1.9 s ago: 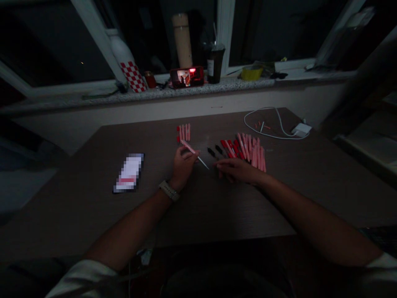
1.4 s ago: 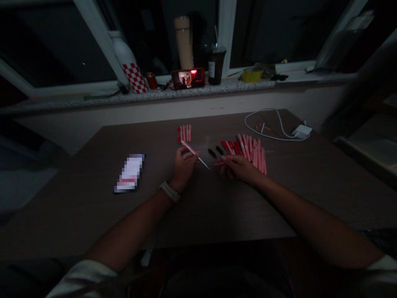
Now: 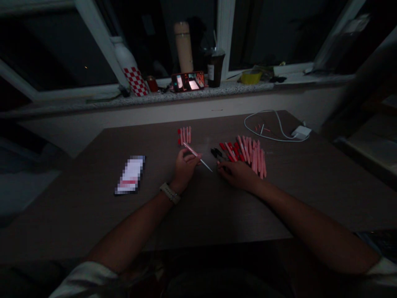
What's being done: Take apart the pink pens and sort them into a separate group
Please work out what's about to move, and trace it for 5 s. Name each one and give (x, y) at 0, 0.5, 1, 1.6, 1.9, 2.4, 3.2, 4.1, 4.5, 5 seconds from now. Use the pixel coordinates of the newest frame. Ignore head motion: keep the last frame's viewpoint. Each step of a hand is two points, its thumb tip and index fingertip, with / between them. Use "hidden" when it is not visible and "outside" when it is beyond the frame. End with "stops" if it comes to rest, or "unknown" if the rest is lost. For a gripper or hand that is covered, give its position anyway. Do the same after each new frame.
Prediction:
pink pen barrel: (191, 150) (196, 152) (191, 150) (192, 152) (194, 154) (196, 160) (193, 161) hidden hidden hidden
white pen refill: (203, 162) (207, 165) (209, 165) (212, 165) (212, 166) (210, 166) (207, 173) (211, 177) stops
left hand: (202, 156)/(193, 151) (206, 160)/(197, 151) (201, 156)/(184, 142) (197, 155)/(187, 143) (199, 156)/(192, 146) (198, 156)/(195, 151) (198, 160)/(196, 156) (211, 170)/(210, 169) (208, 167)/(207, 166) (206, 164)/(206, 160)
right hand: (221, 171)/(219, 169) (217, 176)/(216, 176) (221, 174)/(221, 176) (223, 174)/(224, 176) (223, 175)/(224, 176) (221, 176)/(222, 177) (215, 183)/(217, 183) (218, 178)/(211, 170) (217, 178)/(211, 169) (221, 171)/(225, 171)

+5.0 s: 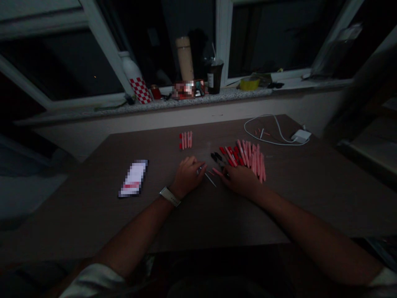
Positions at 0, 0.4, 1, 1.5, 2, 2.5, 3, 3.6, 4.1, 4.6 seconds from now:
pink pen grip section: (218, 172) (218, 168) (217, 163) stops
left hand: (206, 167)/(206, 163) (206, 167)/(206, 164) (205, 167)/(206, 165) (211, 175)/(212, 173) stops

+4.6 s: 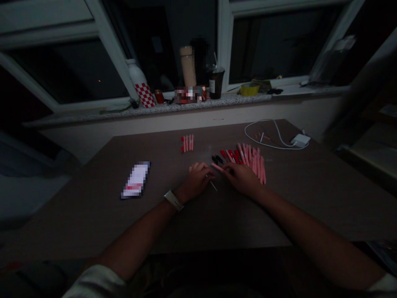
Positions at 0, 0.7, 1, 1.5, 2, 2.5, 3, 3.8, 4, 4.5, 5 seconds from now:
pink pen grip section: (217, 167) (216, 167) (217, 167) (219, 169) (223, 172) (219, 171) (223, 167) (226, 164) (226, 166) (224, 166) (221, 172)
left hand: (214, 178)/(214, 177) (206, 166)/(209, 163) (205, 165)/(208, 163) (204, 164)/(204, 163) (208, 166)/(207, 165) (213, 171)/(213, 170) (207, 166)/(207, 166) (206, 172)/(206, 172) (207, 172)/(206, 172) (207, 170)/(205, 170) (212, 171)/(211, 169)

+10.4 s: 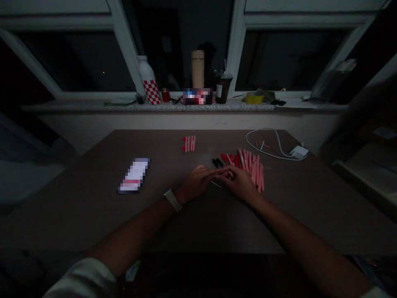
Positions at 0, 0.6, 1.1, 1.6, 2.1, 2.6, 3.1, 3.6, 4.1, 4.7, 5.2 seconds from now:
left hand: (216, 178)/(221, 172) (210, 169)/(209, 167) (206, 165)/(205, 162) (214, 173)/(212, 166) (217, 180)/(214, 171) (216, 180)/(211, 168) (200, 168)/(194, 171) (196, 168)/(189, 171) (199, 160)/(200, 164) (203, 163)/(203, 165) (206, 166)/(205, 167)
right hand: (218, 176)/(220, 175) (226, 164)/(220, 170) (226, 164)/(223, 172) (220, 170)/(218, 177) (217, 175)/(216, 180) (216, 178)/(215, 183) (219, 174)/(219, 178) (219, 175)/(219, 180) (220, 174)/(220, 176) stops

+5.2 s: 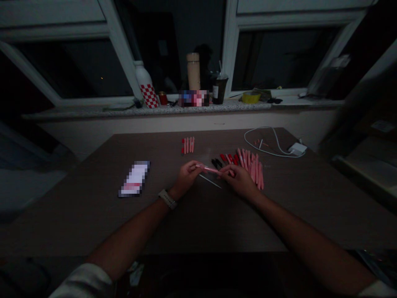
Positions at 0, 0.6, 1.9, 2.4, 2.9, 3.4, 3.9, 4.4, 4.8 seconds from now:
pink pen barrel: (205, 169) (212, 177) (199, 162) (204, 172) (206, 174) (201, 168) stops
white pen refill: (210, 181) (210, 181) (208, 181) (227, 168) stops
left hand: (204, 167)/(204, 168) (216, 182)/(215, 178) (201, 163)/(201, 159) (208, 176)/(210, 173) (211, 178)/(210, 179) (209, 171)/(207, 175) stops
right hand: (219, 174)/(220, 175) (219, 172)/(220, 172) (220, 187)/(220, 186) (224, 177)/(223, 176) (221, 175)/(220, 175) (220, 172)/(220, 172) stops

